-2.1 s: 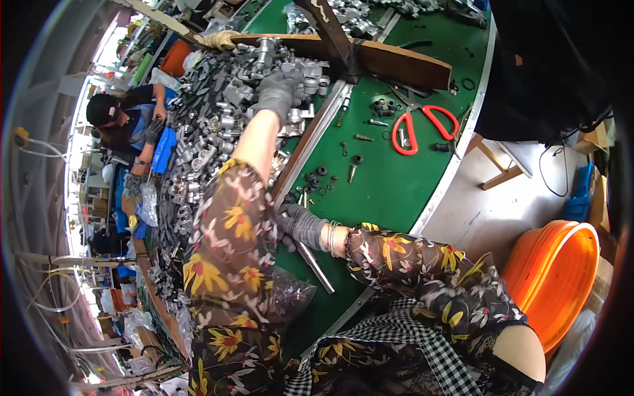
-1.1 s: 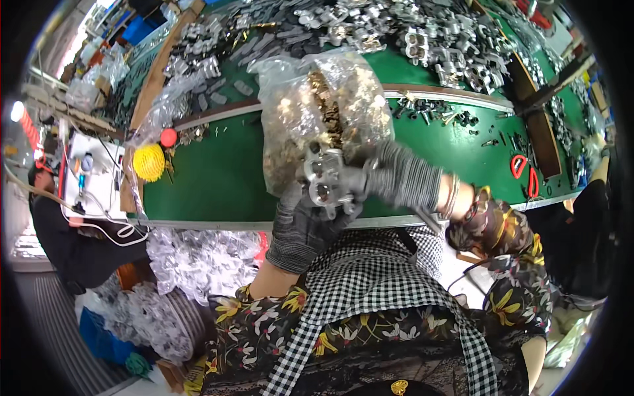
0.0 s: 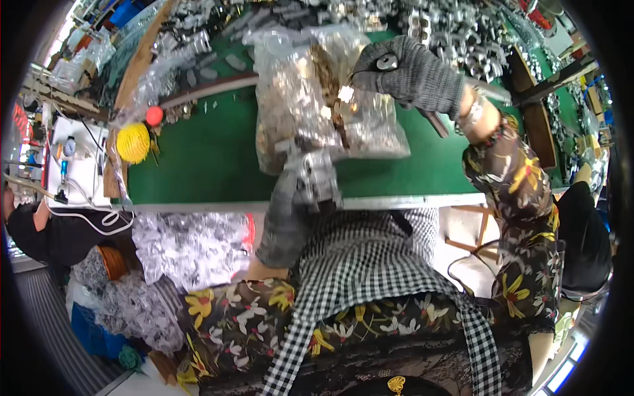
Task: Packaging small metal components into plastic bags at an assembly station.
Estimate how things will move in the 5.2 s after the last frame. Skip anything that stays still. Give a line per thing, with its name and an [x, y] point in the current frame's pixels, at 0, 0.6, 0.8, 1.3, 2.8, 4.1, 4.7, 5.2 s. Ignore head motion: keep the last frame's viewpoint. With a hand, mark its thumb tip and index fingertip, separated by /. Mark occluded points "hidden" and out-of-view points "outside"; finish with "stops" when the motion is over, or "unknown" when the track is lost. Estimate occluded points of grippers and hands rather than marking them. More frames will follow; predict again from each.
steel rod tool: [418, 104] [362, 165] [348, 178] [348, 180] hidden [465, 154] [423, 125] [438, 130]
silver brake caliper: [315, 176] [332, 202] [329, 212] [329, 214] [335, 212] [374, 142] hidden hidden
small brass clip: [346, 94] [339, 198] [336, 210] [338, 213] [340, 203] [369, 136] hidden hidden
left hand: [291, 160]/[325, 157] [318, 178]/[337, 183] [313, 187]/[332, 192] [309, 186]/[329, 194] [312, 193]/[328, 195] [342, 117]/[369, 118] outside [456, 10]/outside
right hand: [360, 83]/[361, 79] [343, 184]/[339, 175] [335, 193]/[334, 184] [340, 196]/[338, 187] [322, 214]/[310, 175] [471, 105]/[481, 93] [461, 88]/[457, 98] [449, 85]/[445, 101]

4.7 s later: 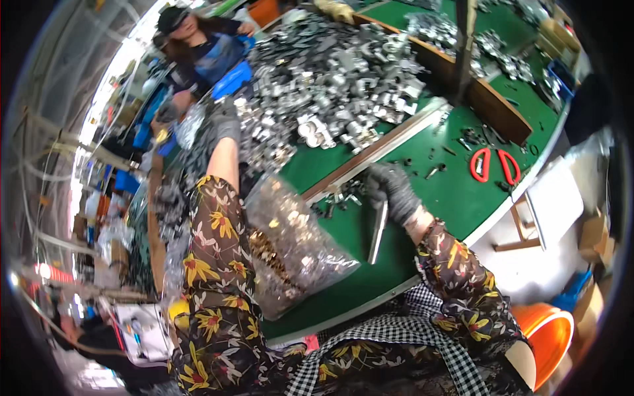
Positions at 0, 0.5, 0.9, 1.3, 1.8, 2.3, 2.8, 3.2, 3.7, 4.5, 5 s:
steel rod tool: [379, 226] [393, 222] [391, 222] [392, 222] [393, 249] [355, 289] [350, 237] [346, 202] [332, 226] [334, 297] [340, 298]
silver brake caliper: hidden [421, 51] [421, 51] [436, 51] [354, 188] [310, 305] [287, 317] [290, 312] [300, 312] [326, 327] [324, 329]
small brass clip: hidden hidden hidden hidden hidden hidden hidden [286, 198] [282, 230] [338, 319] [345, 316]
left hand: [272, 98]/[267, 103] [364, 78]/[355, 61] [397, 77]/[388, 64] [425, 63]/[428, 55] [372, 224]/[380, 205] [284, 294]/[322, 280] [273, 312]/[293, 299] [275, 307]/[297, 294] [279, 303]/[305, 292] [304, 310]/[323, 306] [303, 311]/[323, 308]
right hand: [399, 166]/[401, 178] [388, 171]/[392, 188] [386, 170]/[388, 186] [382, 171]/[385, 192] [378, 178]/[365, 193] [312, 286]/[317, 272] [288, 200]/[282, 196] [291, 202]/[295, 195] [286, 225]/[286, 218] [333, 306]/[332, 303] [328, 300]/[324, 298]

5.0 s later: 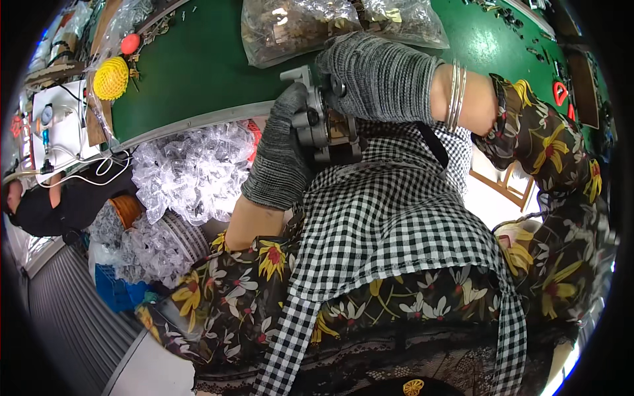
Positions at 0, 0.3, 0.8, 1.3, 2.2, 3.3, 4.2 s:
steel rod tool: [339, 89] [342, 79] hidden hidden [493, 35] [484, 16] [493, 17]
silver brake caliper: [327, 124] [325, 122] [335, 116] [339, 113] [347, 0] hidden hidden
small brass clip: [337, 121] [337, 119] [341, 108] [351, 107] outside hidden hidden
left hand: [294, 78]/[328, 86] [286, 81]/[323, 88] [284, 92]/[326, 93] [288, 86]/[329, 88] outside unknown
right hand: [322, 85]/[311, 83] [319, 81]/[309, 74] outside [278, 51]/[243, 20] outside outside outside

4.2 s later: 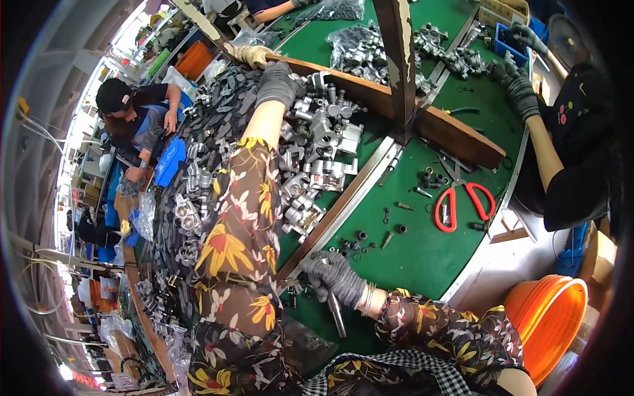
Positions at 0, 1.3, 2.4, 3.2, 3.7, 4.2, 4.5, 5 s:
steel rod tool: [334, 303] [258, 336] [321, 379] [314, 369] [316, 372] [308, 375] [306, 380] [301, 390]
silver brake caliper: [295, 87] [306, 380] [301, 377] [326, 373] [326, 376] [329, 377] [321, 379] [328, 382]
small brass clip: hidden hidden [281, 377] [320, 378] [326, 378] [324, 382] [314, 386] [315, 386]
left hand: [299, 79]/[286, 72] outside/[299, 383] outside/[287, 377] [299, 383]/[311, 371] [293, 385]/[312, 372] stops
right hand: [304, 263]/[314, 276] [257, 346]/[255, 338] [286, 380]/[285, 369] [316, 373]/[306, 366] [320, 370]/[311, 365] [306, 379]/[301, 371] outside/[264, 391] outside

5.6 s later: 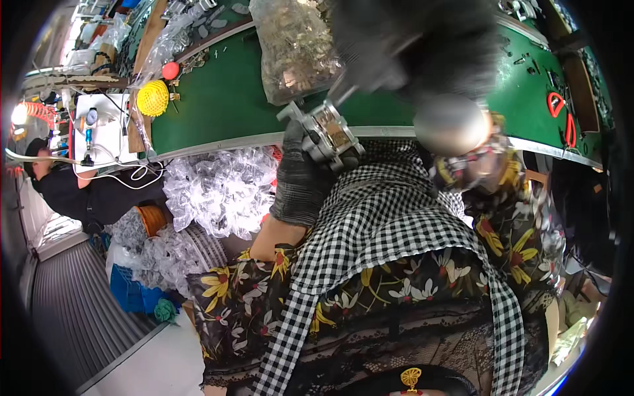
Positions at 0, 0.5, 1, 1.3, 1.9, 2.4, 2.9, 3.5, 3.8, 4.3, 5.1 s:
steel rod tool: [355, 77] [449, 48] [454, 40] [460, 40] [460, 41] [455, 44] [437, 127] outside outside outside [426, 100]
silver brake caliper: [329, 134] [347, 13] outside outside hidden hidden hidden hidden hidden hidden hidden
silver brake caliper: hidden hidden hidden hidden outside hidden [366, 92] [306, 124] [300, 124] [304, 115] [332, 105]
small brass clip: [333, 128] [355, 2] hidden hidden hidden hidden hidden hidden hidden hidden hidden
left hand: [279, 119]/[317, 118] outside outside unknown
right hand: [307, 55]/[309, 56] outside/[452, 5] [468, 4]/[465, 15] outside/[459, 10] outside/[456, 11] outside/[471, 6] [411, 85]/[388, 80] [330, 16]/[339, 14] outside outside [385, 57]/[382, 54]

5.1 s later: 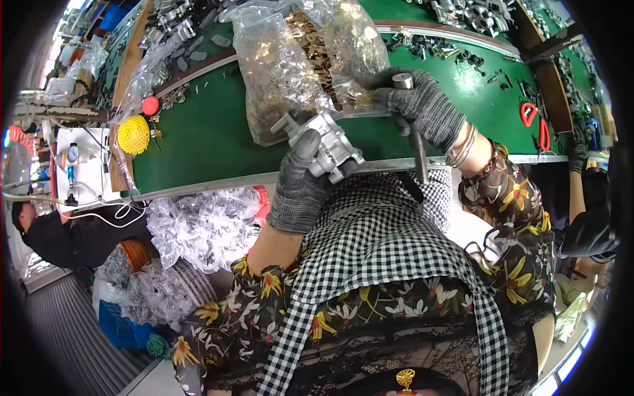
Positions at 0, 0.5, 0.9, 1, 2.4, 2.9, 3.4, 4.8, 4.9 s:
steel rod tool: [414, 134] [422, 132] [405, 117] [414, 111] [372, 177] [376, 180] [355, 148] [417, 91] [415, 88]
silver brake caliper: [325, 146] [328, 161] [334, 166] [333, 167] [309, 154] [311, 155] [324, 176] [174, 179] [115, 174]
small brass clip: [365, 97] [391, 128] [389, 108] hidden hidden hidden [326, 170] [173, 173] [114, 167]
left hand: [309, 131]/[331, 125] [315, 147]/[330, 139] [314, 144]/[344, 146] [303, 143]/[342, 147] [319, 155]/[322, 145] [303, 145]/[322, 153] [270, 173]/[302, 168] [135, 188]/[158, 155] [87, 182]/[102, 157]
right hand: [374, 94]/[371, 89] [402, 140]/[410, 135] [396, 129]/[401, 121] [389, 128]/[392, 119] [322, 169]/[314, 144] [317, 151]/[302, 114] [328, 101]/[319, 111] [447, 32]/[429, 21] [449, 34]/[432, 28]

